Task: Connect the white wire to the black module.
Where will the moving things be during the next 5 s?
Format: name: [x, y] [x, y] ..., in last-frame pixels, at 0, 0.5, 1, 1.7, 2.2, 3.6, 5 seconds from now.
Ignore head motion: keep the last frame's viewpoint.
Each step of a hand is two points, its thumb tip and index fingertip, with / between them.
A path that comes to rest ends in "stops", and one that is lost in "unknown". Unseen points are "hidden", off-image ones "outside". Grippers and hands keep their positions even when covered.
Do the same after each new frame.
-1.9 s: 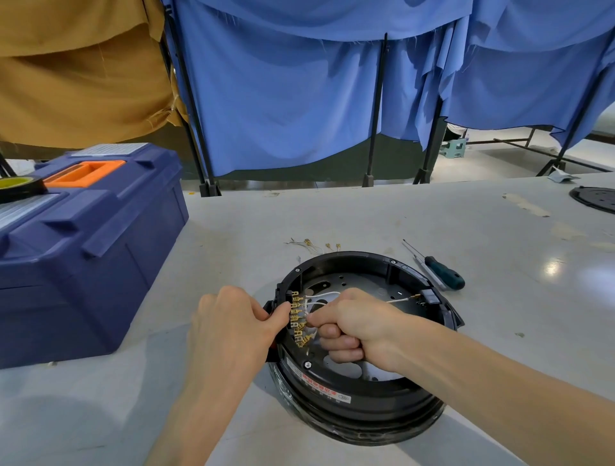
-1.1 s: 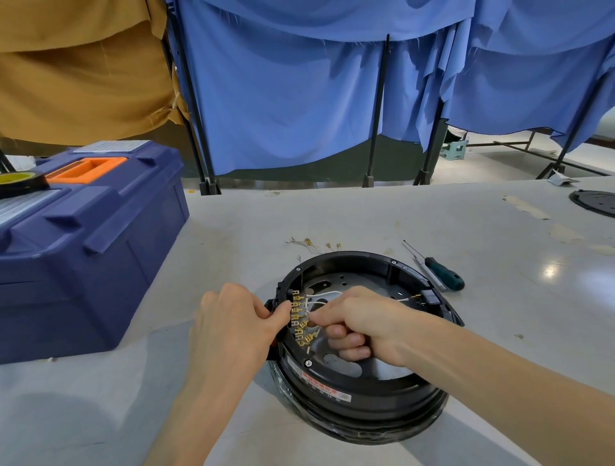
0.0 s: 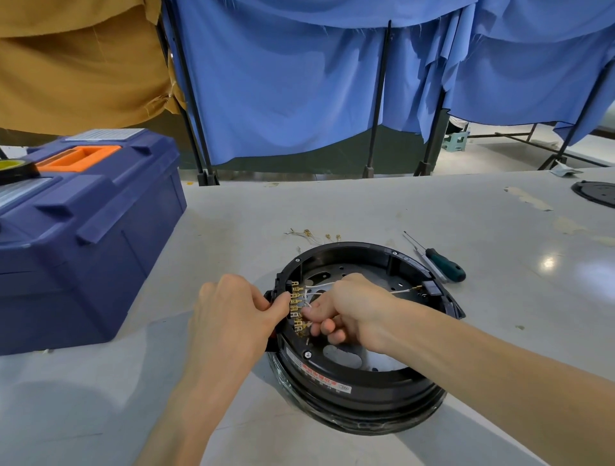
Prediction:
white wire with several brass connectors: [307, 306] [307, 306] [305, 306] [307, 308] [306, 307] [308, 317] [309, 319]
left hand: [291, 289]/[268, 328] [292, 289]/[267, 325] [290, 289]/[265, 324] [291, 287]/[267, 323] [290, 289]/[268, 322] [295, 299]/[262, 339] [291, 298]/[261, 338]
right hand: [309, 323]/[311, 321] [309, 319]/[311, 319] [306, 321]/[308, 321] [315, 314]/[313, 316] [310, 313]/[312, 319] [310, 335]/[311, 336] [309, 326]/[311, 334]

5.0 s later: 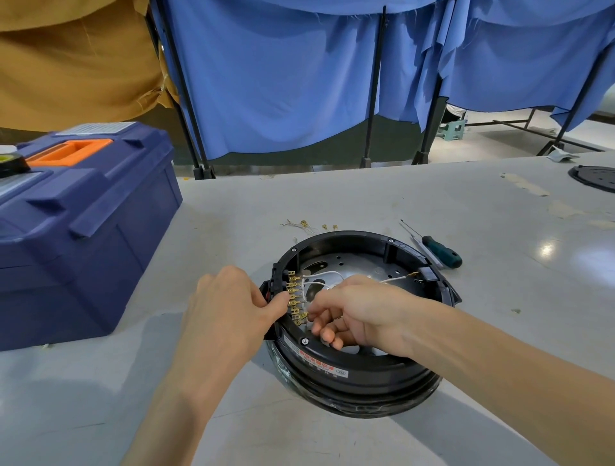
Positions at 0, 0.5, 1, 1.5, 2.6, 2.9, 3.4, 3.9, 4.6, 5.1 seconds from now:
round black appliance base: [360, 319] [360, 319] [360, 319] [361, 319] [360, 318] [355, 310] [357, 301] [356, 299] [356, 312] [356, 312]
white wire with brass terminals: [330, 228] [330, 228] [330, 228] [330, 228] [330, 228] [330, 228] [329, 230] [329, 232] [327, 203] [314, 215]
left hand: [288, 287]/[259, 327] [288, 289]/[261, 328] [287, 289]/[258, 326] [286, 288]/[256, 322] [295, 254]/[289, 239] [304, 240]/[305, 241] [304, 239]/[307, 248] [304, 239]/[306, 248] [302, 221]/[295, 216] [301, 208]/[307, 214]
right hand: [306, 314]/[309, 323] [304, 317]/[302, 325] [310, 324]/[307, 322] [317, 317]/[305, 320] [351, 248]/[342, 236] [355, 238]/[337, 232] [321, 223]/[307, 227] [335, 235]/[342, 222] [329, 214]/[337, 209] [310, 220]/[312, 219]

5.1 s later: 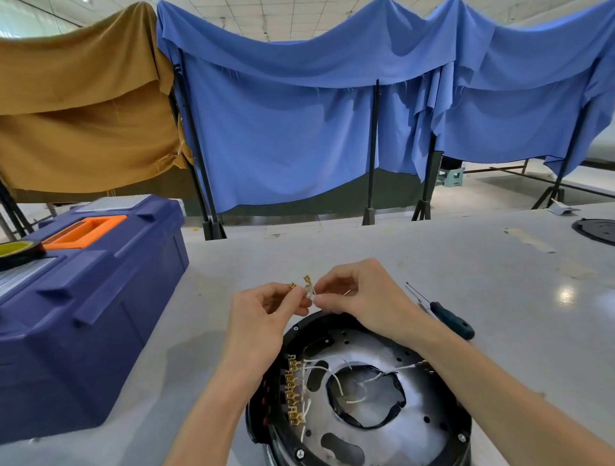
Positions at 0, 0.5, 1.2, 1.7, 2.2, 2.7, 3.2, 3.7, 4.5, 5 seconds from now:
round black appliance base: [361, 394] [361, 394] [361, 394] [361, 394] [361, 394] [361, 394] [369, 410] stops
white wire with brass terminals: [315, 295] [323, 303] [323, 305] [335, 310] [328, 314] [325, 315] [328, 350] [310, 357] [307, 360] [303, 360]
left hand: [302, 286]/[309, 292] [318, 305]/[324, 314] [324, 307]/[321, 302] [324, 316]/[323, 317] [332, 326]/[325, 321] [324, 323]/[323, 324] [278, 336]/[280, 347] [276, 340]/[275, 363] stops
right hand: [312, 298]/[314, 296] [325, 306]/[324, 306] [328, 316]/[322, 305] [345, 315]/[340, 303] [330, 311]/[329, 312] [323, 323]/[323, 323] [326, 353]/[326, 341] [307, 358]/[311, 356] [304, 357]/[309, 357] [297, 356]/[302, 355]

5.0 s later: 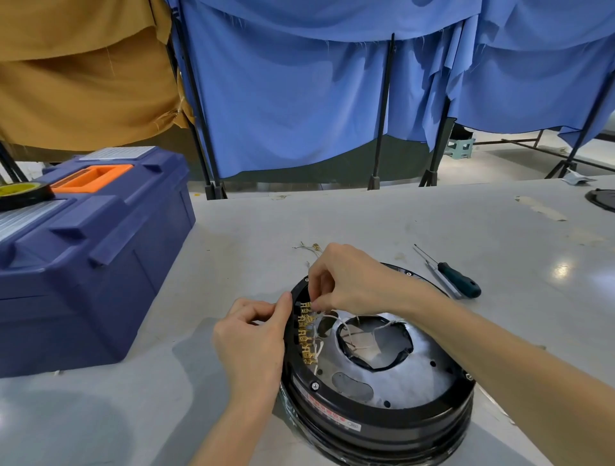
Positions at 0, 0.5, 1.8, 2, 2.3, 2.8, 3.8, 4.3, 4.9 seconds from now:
left hand: [289, 292]/[289, 312] [291, 292]/[293, 315] [292, 292]/[294, 307] [291, 292]/[294, 308] [298, 289]/[292, 307] [298, 292]/[291, 327] [299, 293]/[288, 336] [299, 294]/[288, 339] [299, 293]/[287, 333]
right hand: [310, 304]/[315, 303] [310, 305]/[316, 308] [310, 303]/[317, 307] [311, 303]/[317, 308] [314, 314]/[314, 302] [309, 324]/[312, 322] [316, 317]/[322, 315] [316, 321]/[319, 318] [317, 314]/[317, 315]

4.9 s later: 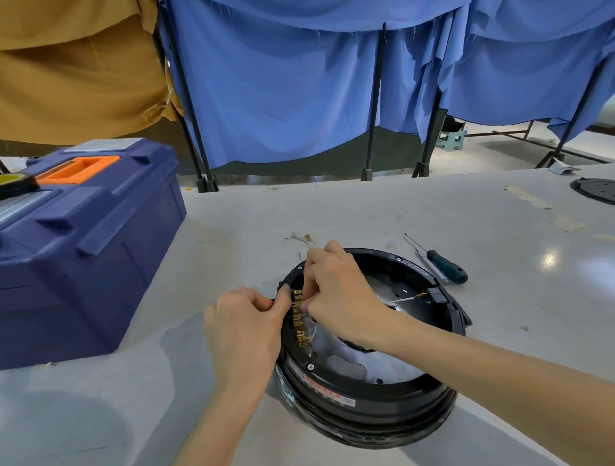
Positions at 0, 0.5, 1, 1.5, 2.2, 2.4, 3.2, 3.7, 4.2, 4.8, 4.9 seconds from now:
round black appliance base: [370, 342] [370, 342] [371, 342] [371, 341] [370, 341] [370, 341] [366, 339] [362, 326] [366, 317] stops
white wire with brass terminals: [304, 302] [303, 301] [303, 301] [305, 301] [302, 301] [302, 301] [321, 287] stops
white wire with ring terminal: [310, 239] [310, 239] [310, 239] [310, 239] [310, 239] [310, 239] [310, 239] [310, 239] [310, 239] [321, 235] [324, 233]
left hand: [289, 280]/[278, 319] [288, 280]/[278, 317] [287, 280]/[279, 316] [288, 280]/[277, 319] [288, 278]/[280, 316] [287, 278]/[279, 314] [273, 269]/[263, 316] [302, 260]/[305, 262] [300, 260]/[304, 266] stops
right hand: [307, 301]/[307, 302] [308, 301]/[307, 299] [310, 302]/[309, 298] [305, 298]/[304, 302] [314, 298]/[308, 305] [312, 296]/[308, 301] [324, 244]/[318, 243] [333, 254]/[323, 250] [322, 244]/[335, 241] [332, 243]/[338, 234] [336, 241]/[340, 235]

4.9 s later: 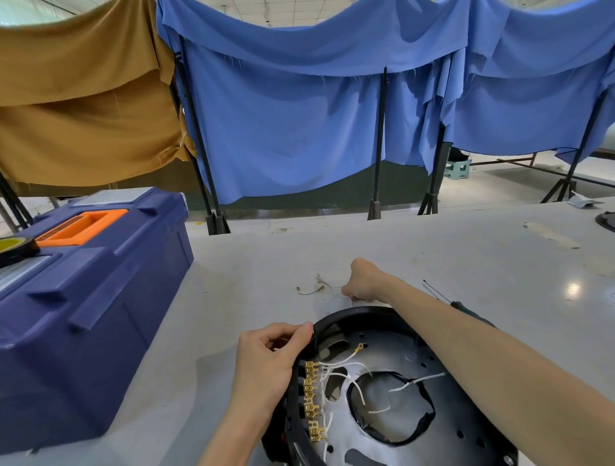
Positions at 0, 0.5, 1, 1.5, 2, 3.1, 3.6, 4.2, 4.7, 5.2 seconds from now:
round black appliance base: [392, 399] [394, 418] [394, 418] [394, 418] [394, 418] [394, 418] [394, 418] [396, 430] stops
white wire with ring terminal: [338, 289] [343, 252] [327, 315] [337, 325] [351, 351] [351, 401] [341, 421] outside outside outside
left hand: [313, 323]/[318, 334] [306, 315]/[307, 317] [286, 299]/[291, 294] [285, 299]/[292, 298] [311, 311]/[319, 312] [322, 370]/[321, 375] [306, 371]/[290, 382] [293, 382]/[275, 418] [293, 378]/[271, 417] [294, 376]/[273, 416]
right hand: [349, 291]/[354, 284] [351, 258]/[349, 260] [324, 309]/[328, 311] [330, 313]/[335, 316] [343, 341]/[351, 338] [340, 367]/[339, 377] [328, 387]/[330, 394] [319, 401]/[324, 408] [332, 399]/[326, 406] [327, 398]/[321, 399]

